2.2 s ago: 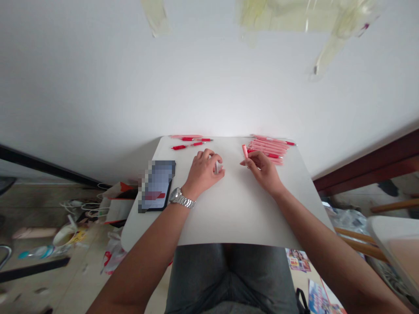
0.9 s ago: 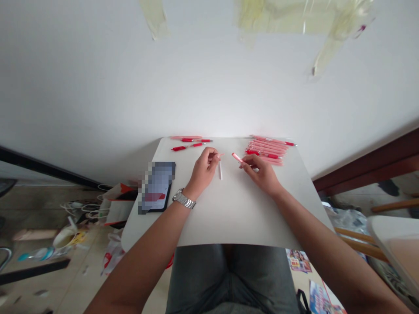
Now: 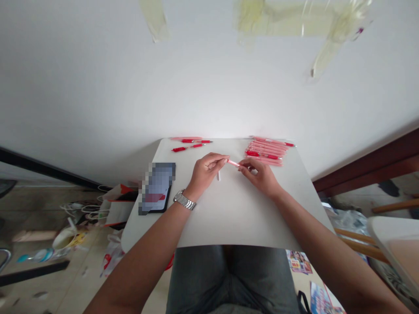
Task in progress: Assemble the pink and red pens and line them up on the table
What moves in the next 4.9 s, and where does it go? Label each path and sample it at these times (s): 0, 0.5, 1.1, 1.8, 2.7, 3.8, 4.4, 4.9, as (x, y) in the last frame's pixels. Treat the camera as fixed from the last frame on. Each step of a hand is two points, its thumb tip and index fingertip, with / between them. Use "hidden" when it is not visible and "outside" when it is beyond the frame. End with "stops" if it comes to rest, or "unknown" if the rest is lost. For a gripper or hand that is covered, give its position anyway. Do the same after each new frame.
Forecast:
white pen refill: (219, 175) (219, 175) (219, 175) (219, 175) (226, 167) (218, 160) (216, 153) (216, 153)
left hand: (227, 161)/(230, 158) (223, 158)/(226, 154) (220, 159)/(224, 156) (218, 164)/(217, 163) (223, 170)/(221, 171) (219, 156)/(218, 160) (216, 151)/(215, 152) (215, 150)/(212, 154)

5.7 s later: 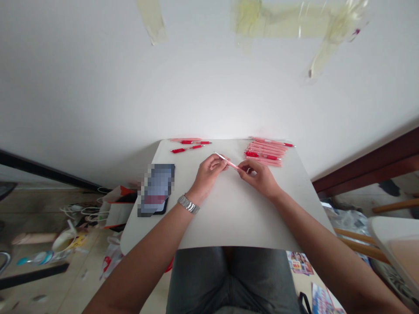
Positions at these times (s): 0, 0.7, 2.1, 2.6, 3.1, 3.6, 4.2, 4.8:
left hand: (228, 161)/(226, 162) (222, 157)/(226, 156) (219, 155)/(221, 153) (215, 168)/(216, 164) (213, 170)/(215, 166) (213, 168)/(214, 166) (215, 165)/(216, 165) unknown

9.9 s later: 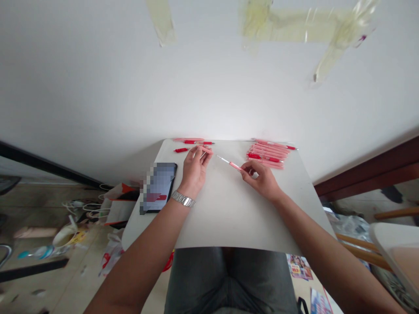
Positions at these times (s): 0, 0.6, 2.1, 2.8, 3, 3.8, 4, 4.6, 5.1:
pink pen lower barrel: (206, 150) (210, 151) (223, 157) stops
left hand: (202, 146)/(202, 148) (207, 148)/(206, 150) (221, 154)/(219, 155) stops
right hand: (242, 172)/(243, 172) (242, 173)/(242, 173) (242, 172)/(243, 172) (242, 170)/(241, 166) (241, 173)/(242, 168) (242, 169)/(242, 163) (244, 166)/(243, 169) (243, 167)/(242, 170) (243, 168)/(244, 165)

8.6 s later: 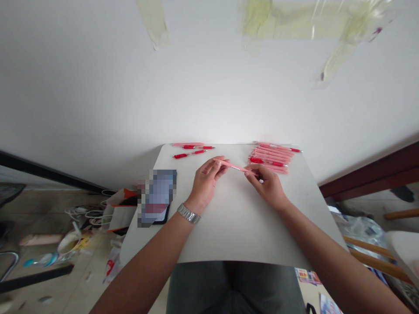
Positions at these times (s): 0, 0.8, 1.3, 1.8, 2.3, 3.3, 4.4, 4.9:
pink pen upper barrel: (242, 169) (245, 164) (251, 172) stops
pink pen lower barrel: (225, 163) (228, 164) (237, 184) (246, 196) (247, 196) (245, 197) (245, 196) (244, 193)
left hand: (220, 161)/(224, 158) (226, 166)/(227, 162) (240, 179)/(240, 183) (250, 192)/(249, 189) (250, 192)/(248, 189) (248, 190)/(249, 188) stops
right hand: (247, 174)/(246, 172) (256, 165)/(254, 164) (261, 160)/(254, 165) (252, 169)/(251, 158) (248, 173)/(249, 158) (248, 171)/(249, 162) (248, 171)/(250, 161) (248, 171)/(251, 157)

